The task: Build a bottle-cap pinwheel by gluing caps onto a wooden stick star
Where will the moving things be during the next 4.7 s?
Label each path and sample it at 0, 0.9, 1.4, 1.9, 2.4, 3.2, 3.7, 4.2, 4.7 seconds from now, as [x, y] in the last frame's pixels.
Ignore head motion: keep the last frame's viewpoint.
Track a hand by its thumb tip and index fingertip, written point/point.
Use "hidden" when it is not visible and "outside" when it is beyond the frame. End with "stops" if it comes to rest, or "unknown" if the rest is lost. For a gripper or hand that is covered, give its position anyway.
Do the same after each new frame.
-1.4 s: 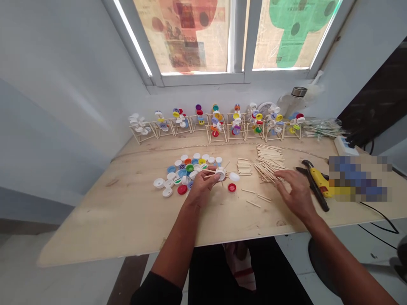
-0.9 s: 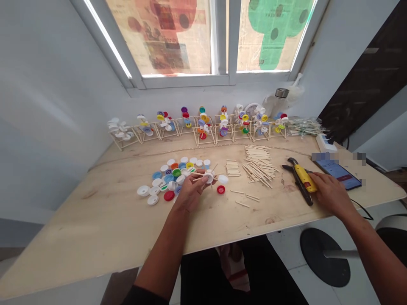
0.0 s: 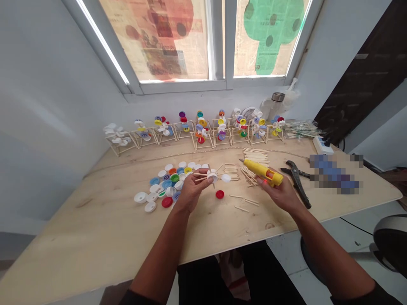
yellow hot glue gun: [263, 172] [242, 180] [240, 180] [239, 180] [238, 180] [237, 180] [238, 180] [246, 184] [302, 185]
left hand: [213, 181]/[209, 174] [212, 182]/[207, 176] [213, 182]/[207, 176] [213, 182]/[207, 177] [213, 182]/[208, 176] [212, 182]/[206, 177] [211, 181]/[205, 176] [209, 180]/[202, 175] [208, 180]/[201, 175]
right hand: [258, 180]/[258, 177] [239, 188]/[242, 189] [236, 187]/[241, 190] [236, 187]/[241, 190] [235, 187]/[241, 189] [236, 187]/[243, 190] [236, 186]/[242, 191] [248, 191]/[246, 186] [305, 188]/[299, 180]

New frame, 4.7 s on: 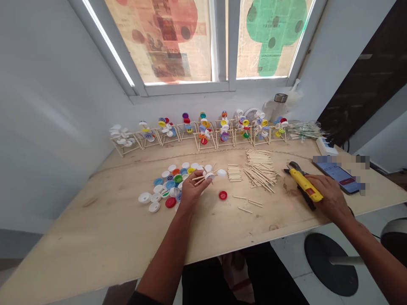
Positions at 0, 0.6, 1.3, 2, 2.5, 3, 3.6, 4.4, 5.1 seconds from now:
wooden stick star with white caps: [209, 176] [210, 176] [209, 176] [207, 175] [211, 177] [212, 177] [212, 179] [214, 182] [196, 173]
red bottle cap: [223, 195] [223, 195] [223, 195] [232, 188] [228, 172] [224, 173] [223, 175] [225, 177] [206, 164]
left hand: [211, 180]/[204, 175] [212, 180]/[204, 176] [212, 180]/[205, 175] [210, 179]/[205, 174] [215, 182]/[210, 177] [214, 183]/[211, 177] [213, 182]/[211, 178] [214, 183]/[211, 179] [196, 175]/[193, 171]
right hand: [309, 189]/[303, 181] [315, 195]/[306, 184] [249, 198]/[245, 194] [232, 191]/[230, 186] [229, 176]/[227, 171] [225, 178]/[222, 172] [226, 178]/[225, 178] [226, 178]/[226, 181] [236, 173]/[233, 170]

